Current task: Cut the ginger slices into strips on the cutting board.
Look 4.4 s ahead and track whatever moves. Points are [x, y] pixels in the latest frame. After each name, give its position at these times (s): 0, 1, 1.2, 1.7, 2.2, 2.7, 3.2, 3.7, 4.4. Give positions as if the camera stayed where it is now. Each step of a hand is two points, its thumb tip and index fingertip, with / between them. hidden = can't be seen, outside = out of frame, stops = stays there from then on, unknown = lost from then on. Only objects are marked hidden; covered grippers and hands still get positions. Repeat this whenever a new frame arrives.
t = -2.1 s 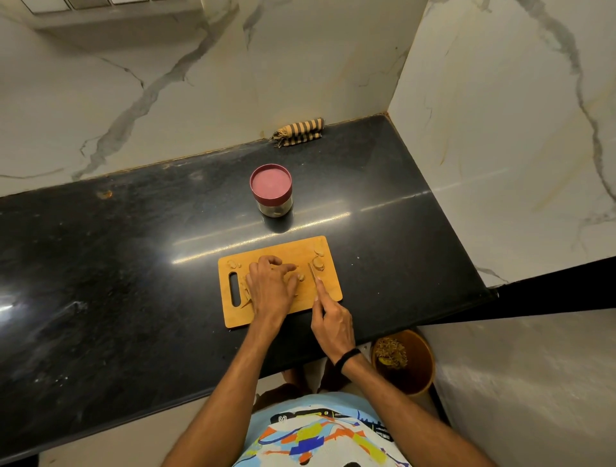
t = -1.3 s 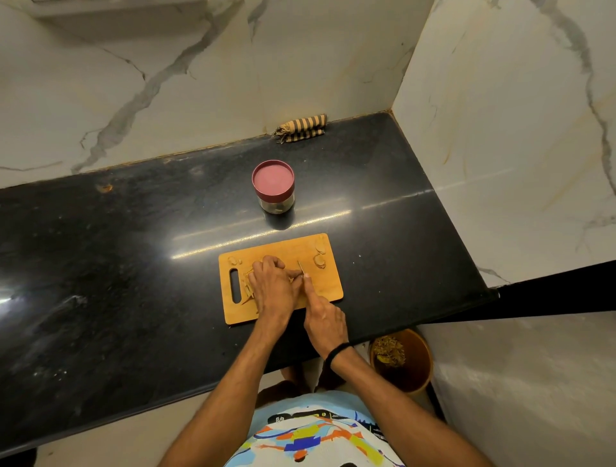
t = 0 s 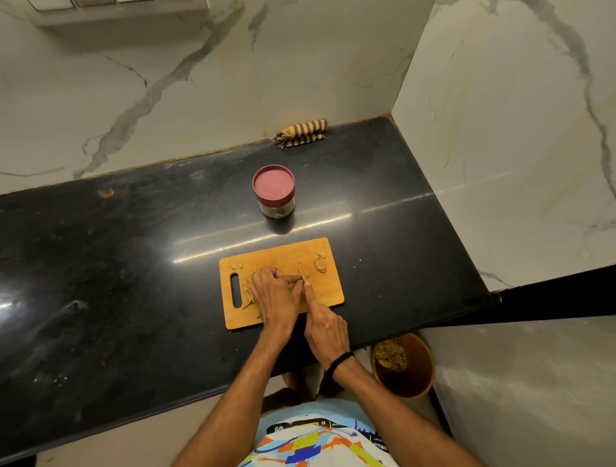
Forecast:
green-handled knife: [307, 283] [317, 291] [314, 283] [286, 286] [306, 284] [333, 275] [308, 279] [305, 278] [310, 280]
ginger slice: [321, 265] [321, 265] [321, 265] [321, 265] [321, 265] [314, 265] [298, 273] stops
left hand: [298, 280]/[288, 279] [298, 279]/[292, 274] [288, 278]/[282, 270] [275, 271]/[270, 262] [290, 258]/[289, 249] [316, 268]/[306, 259] [297, 275]/[290, 264] stops
right hand: [313, 313]/[314, 281] [324, 324]/[322, 291] [319, 315]/[321, 281] [295, 314]/[294, 280] [308, 307]/[312, 279] [329, 293]/[339, 271] [309, 295]/[313, 271] [308, 296]/[311, 270] [316, 313]/[315, 279]

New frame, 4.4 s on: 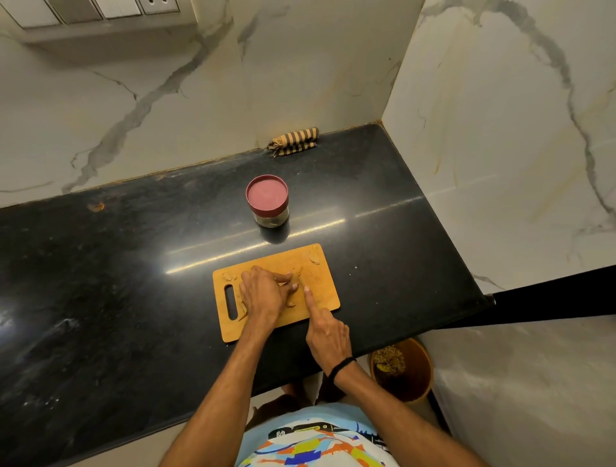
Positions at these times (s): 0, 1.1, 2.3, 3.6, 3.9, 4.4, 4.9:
right hand: [313, 323]/[311, 288] [308, 325]/[304, 286] [307, 306]/[304, 277] [318, 318]/[316, 287] [311, 312]/[308, 283] [315, 325]/[308, 289] [325, 332]/[309, 295]

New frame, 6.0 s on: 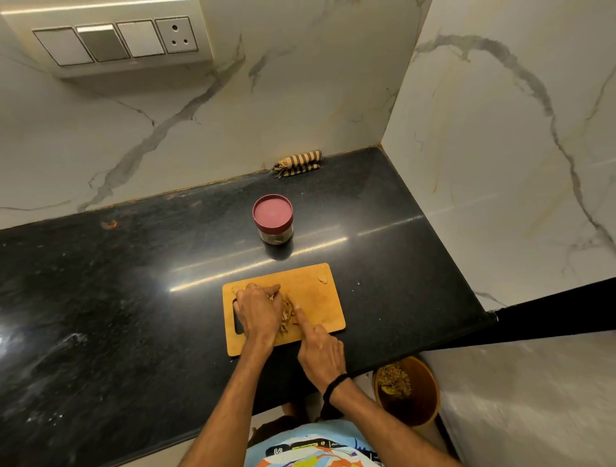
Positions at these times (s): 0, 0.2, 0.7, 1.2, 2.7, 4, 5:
green-handled knife: [297, 310] [306, 299] [340, 289] [332, 297] [315, 309] [312, 303] [318, 307]
small ginger slice: [322, 279] [322, 279] [322, 277] [307, 290] [307, 298] stops
left hand: [277, 292]/[272, 283] [279, 287]/[273, 279] [329, 277]/[318, 259] [313, 289]/[301, 285] [305, 292]/[292, 293] [305, 293]/[295, 290] [306, 297]/[296, 290]
right hand: [306, 339]/[305, 302] [312, 326]/[310, 293] [336, 308]/[344, 286] [330, 314]/[336, 291] [323, 353]/[318, 311] [318, 340]/[317, 302] [326, 337]/[323, 304]

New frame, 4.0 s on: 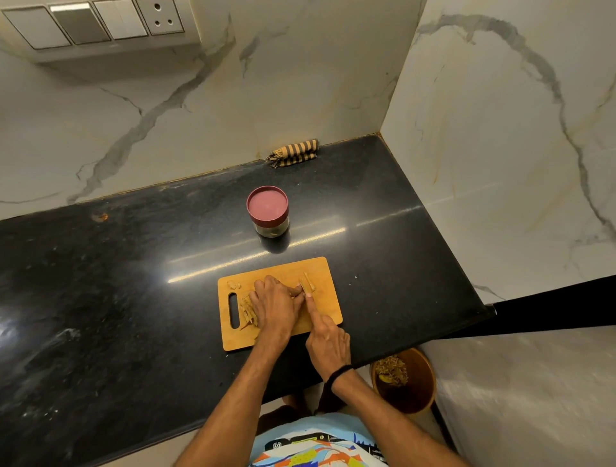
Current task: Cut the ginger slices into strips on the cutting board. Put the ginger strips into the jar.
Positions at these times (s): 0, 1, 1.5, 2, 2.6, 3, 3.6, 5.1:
green-handled knife: [308, 298] [314, 301] [308, 297] [316, 307] [317, 295] [300, 300] [322, 286] [318, 293]
small ginger slice: [301, 292] [305, 295] [302, 292] [304, 294] [274, 289] hidden hidden hidden
left hand: [301, 287]/[291, 284] [302, 292]/[292, 284] [301, 289]/[292, 285] [301, 290]/[291, 285] [272, 286]/[266, 273] [231, 304]/[222, 285] [254, 313]/[240, 282] [266, 257]/[211, 228]
right hand: [315, 334]/[313, 296] [322, 331]/[319, 299] [318, 325]/[315, 294] [330, 345]/[321, 309] [320, 328]/[322, 293] [307, 332]/[307, 295] [322, 303]/[328, 278] [243, 223]/[263, 185]

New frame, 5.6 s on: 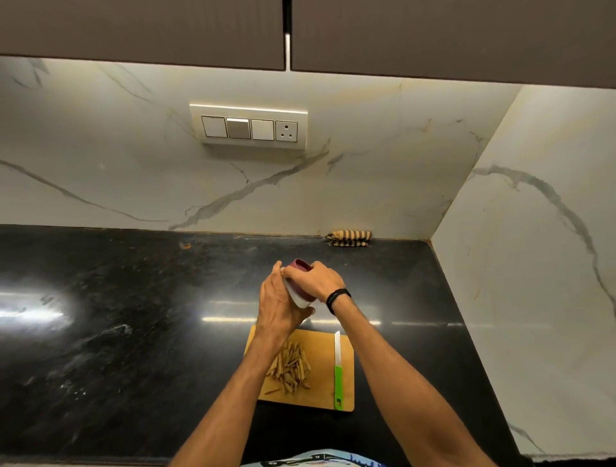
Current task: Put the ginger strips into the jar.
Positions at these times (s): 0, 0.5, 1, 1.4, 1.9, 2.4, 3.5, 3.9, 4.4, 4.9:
clear jar: [295, 292] [279, 296] [274, 291] [263, 289] [246, 310] [251, 326] [263, 328] [273, 325] [272, 327] [244, 321]
maroon jar lid: [303, 275] [288, 284] [275, 278] [304, 272] [316, 291] stops
bunch of ginger strips: [291, 359] [291, 359] [291, 359] [291, 359] [291, 359] [283, 360] [300, 324] [267, 300] [265, 324] [240, 321]
left hand: [317, 308]/[281, 264] [296, 315]/[276, 276] [291, 313]/[272, 272] [280, 307]/[252, 275] [270, 322]/[233, 299] [274, 337]/[236, 313] [282, 346]/[247, 311] [292, 345]/[259, 308] [291, 345]/[260, 306] [268, 332]/[227, 311]
right hand: [283, 266]/[306, 272] [277, 272]/[286, 264] [274, 292]/[265, 260] [294, 277]/[306, 252] [278, 341]/[304, 323] [271, 363]/[288, 343] [299, 330]/[299, 324] [268, 302]/[268, 300] [265, 306]/[265, 303] [285, 356]/[308, 346]

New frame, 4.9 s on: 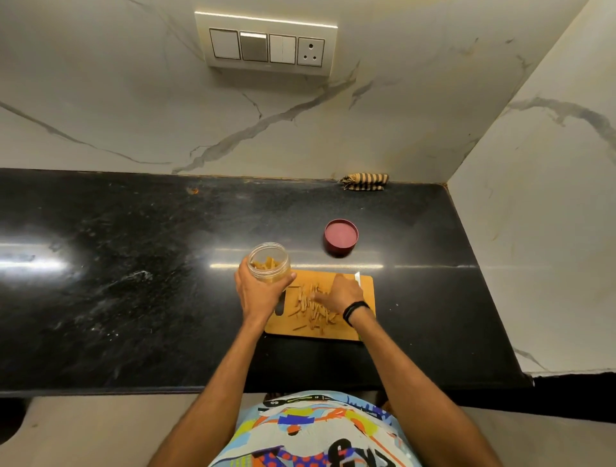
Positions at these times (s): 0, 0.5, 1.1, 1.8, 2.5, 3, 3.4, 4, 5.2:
clear jar: [269, 265] [269, 267] [262, 267] [273, 269] [288, 270] [296, 274] [276, 269] stops
bunch of ginger strips: [268, 265] [269, 266] [262, 266] [273, 268] [286, 269] [295, 273] [275, 269] stops
bunch of ginger strips: [312, 304] [311, 295] [304, 292] [311, 297] [330, 284] [298, 269] [279, 269] stops
left hand: [296, 274]/[252, 255] [295, 276]/[250, 257] [290, 275]/[245, 258] [300, 279]/[254, 258] [309, 289]/[269, 257] [317, 294]/[281, 257] [301, 284]/[257, 258] stops
right hand: [312, 296]/[333, 287] [302, 298]/[323, 285] [302, 283]/[303, 286] [313, 288]/[312, 286] [326, 282]/[327, 279] [296, 258]/[295, 256] [321, 261]/[313, 257] [323, 313]/[334, 293] [319, 307]/[319, 298]

